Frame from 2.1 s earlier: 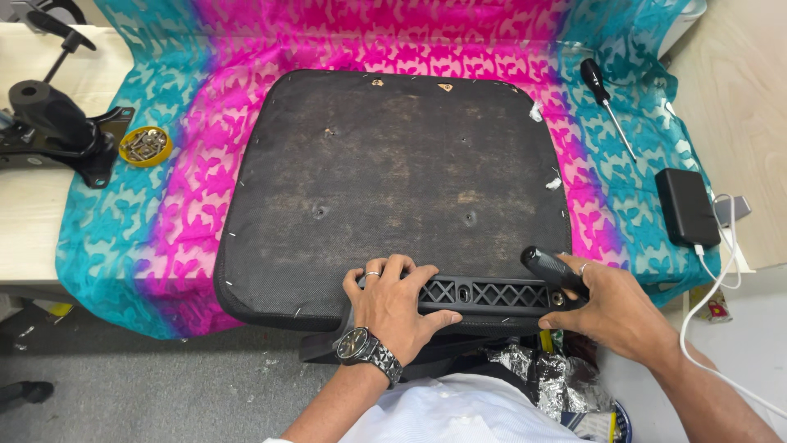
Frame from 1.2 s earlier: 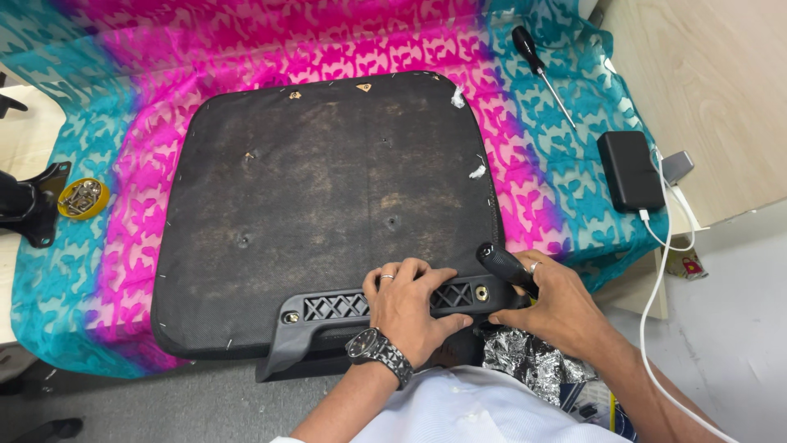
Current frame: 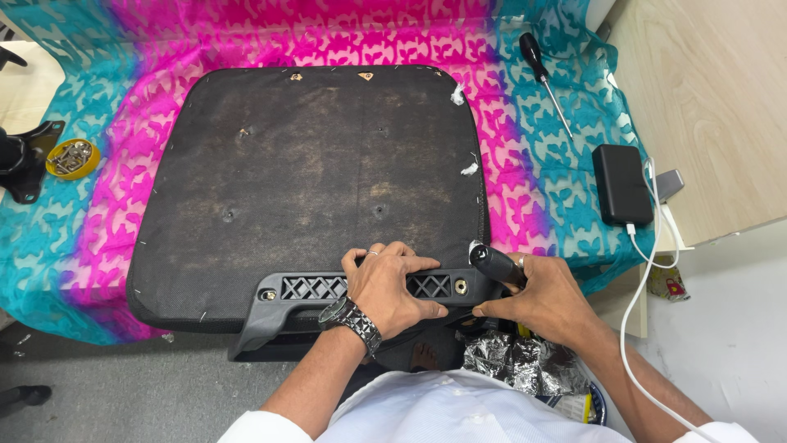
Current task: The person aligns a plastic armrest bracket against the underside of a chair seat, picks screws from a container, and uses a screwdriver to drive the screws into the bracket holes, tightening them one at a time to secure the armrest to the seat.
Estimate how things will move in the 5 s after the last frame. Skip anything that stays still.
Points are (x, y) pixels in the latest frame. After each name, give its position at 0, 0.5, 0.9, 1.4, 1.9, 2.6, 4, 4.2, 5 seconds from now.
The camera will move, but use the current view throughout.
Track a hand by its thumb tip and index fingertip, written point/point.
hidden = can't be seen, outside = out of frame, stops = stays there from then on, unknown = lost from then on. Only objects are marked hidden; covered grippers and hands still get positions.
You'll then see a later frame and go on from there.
black-handled screwdriver: (514, 277) (511, 272) (510, 238) (391, 210) (307, 196) (303, 196) (413, 145) (502, 182) (558, 224)
small silver screw: hidden hidden hidden hidden hidden hidden (266, 191) (394, 249) (463, 275)
left hand: (445, 321)/(436, 274) (447, 317)/(437, 267) (446, 325)/(434, 271) (392, 250)/(389, 226) (199, 204)/(208, 196) (74, 186)/(69, 182) (271, 196)/(270, 181) (401, 255)/(395, 242) (468, 283)/(461, 272)
right hand: (478, 314)/(511, 305) (478, 314)/(497, 286) (479, 255)/(509, 257) (375, 184)/(376, 217) (298, 177)/(307, 195) (287, 186)/(305, 200) (416, 134)/(412, 143) (506, 167)/(501, 177) (561, 210)/(550, 219)

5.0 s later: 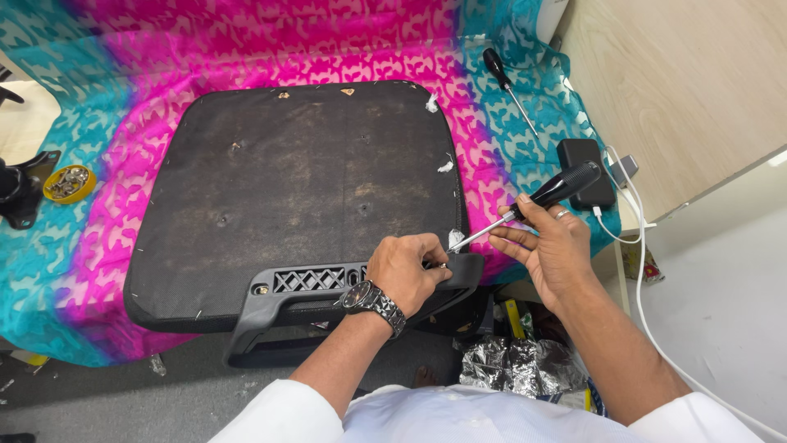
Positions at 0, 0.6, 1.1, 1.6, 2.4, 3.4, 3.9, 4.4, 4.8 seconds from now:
black-handled screwdriver: (523, 209) (515, 203) (496, 208) (489, 210) (480, 211) (460, 217) (461, 208) (464, 206) (478, 220)
right hand: (523, 195)/(516, 206) (502, 203)/(505, 198) (480, 212)/(488, 206) (470, 219)/(480, 213) (459, 223)/(472, 213) (433, 231)/(459, 214) (442, 225)/(458, 194) (445, 221)/(456, 200) (441, 233)/(473, 213)

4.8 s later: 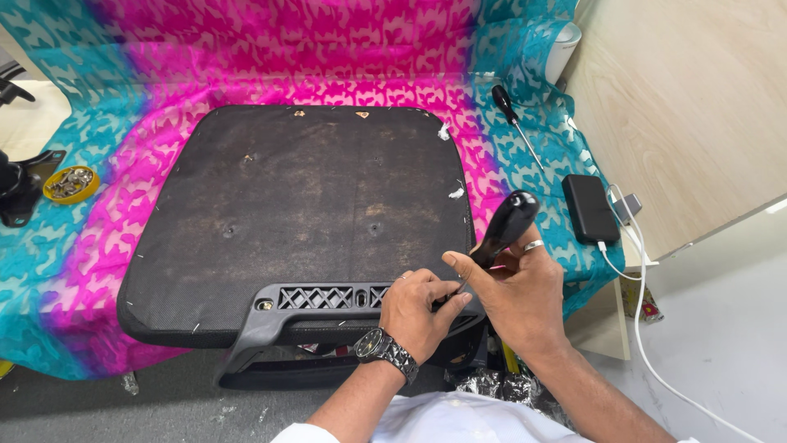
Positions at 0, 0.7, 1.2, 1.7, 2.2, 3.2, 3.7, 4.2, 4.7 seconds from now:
black-handled screwdriver: (489, 249) (489, 242) (482, 242) (492, 249) (485, 243) (484, 243) (479, 246) (482, 246) (475, 241)
right hand: (453, 260)/(484, 241) (460, 249)/(482, 241) (459, 256)/(478, 240) (472, 260)/(478, 232) (458, 261)/(473, 249) (470, 256)/(476, 229) (455, 262)/(474, 244) (462, 263)/(479, 249) (462, 255)/(467, 235)

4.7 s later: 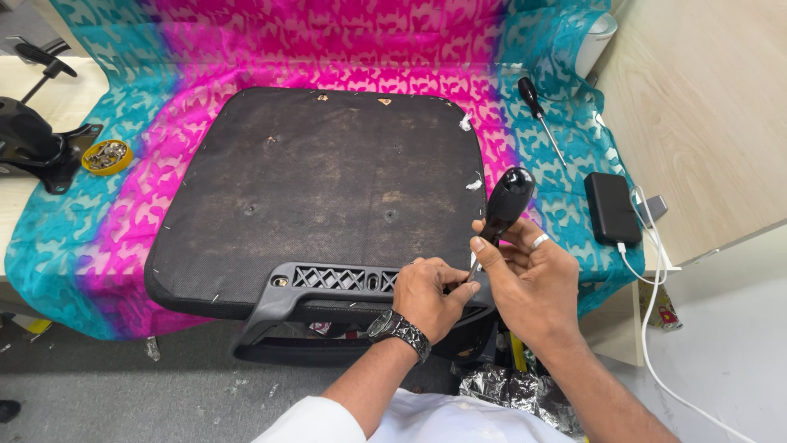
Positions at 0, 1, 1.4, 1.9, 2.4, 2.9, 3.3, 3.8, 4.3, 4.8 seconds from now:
black-handled screwdriver: (492, 230) (499, 236) (505, 240) (494, 233) (487, 227) (493, 231) (493, 235) (500, 238) (522, 261) (499, 239)
right hand: (477, 243)/(484, 224) (470, 241)/(498, 235) (481, 242)/(493, 213) (470, 243)/(482, 225) (470, 239)/(501, 199) (471, 240)/(498, 214) (470, 245)/(487, 217) (487, 247)/(493, 216) (478, 247)/(493, 232) (482, 253)/(499, 203)

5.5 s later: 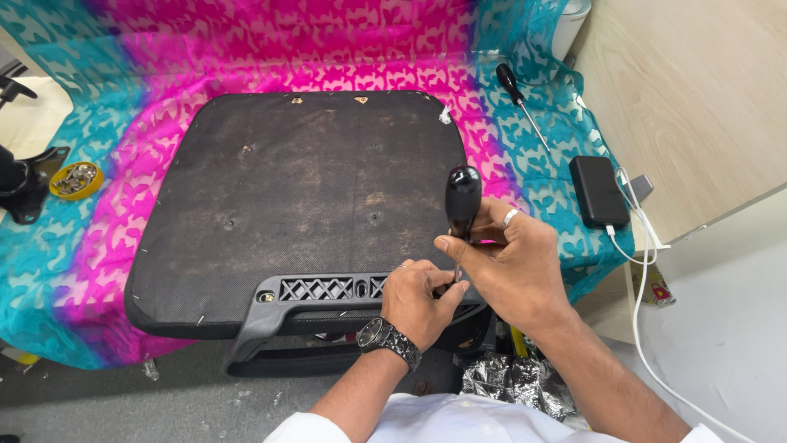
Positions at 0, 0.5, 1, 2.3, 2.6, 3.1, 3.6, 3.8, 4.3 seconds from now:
black-handled screwdriver: (460, 229) (473, 224) (489, 228) (492, 228) (488, 228) (493, 232) (493, 229) (493, 229) (485, 232)
right hand: (443, 243)/(454, 226) (453, 240)/(472, 207) (467, 240)/(515, 166) (490, 220)/(520, 179) (474, 223)/(511, 187) (474, 228)/(523, 194) (479, 220)/(520, 188) (488, 218)/(520, 184) (482, 221)/(508, 186)

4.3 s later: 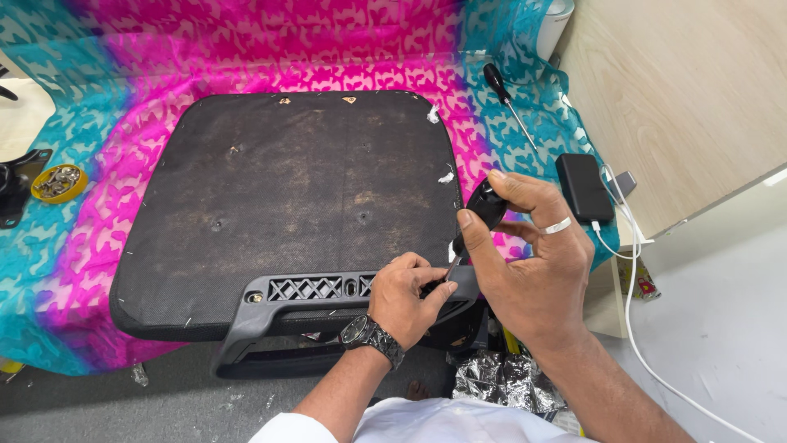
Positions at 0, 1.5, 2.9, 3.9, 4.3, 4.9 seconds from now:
right hand: (468, 217)/(492, 181) (475, 225)/(510, 176) (481, 217)/(516, 180) (473, 217)/(507, 170) (459, 224)/(502, 182) (470, 226)/(511, 185)

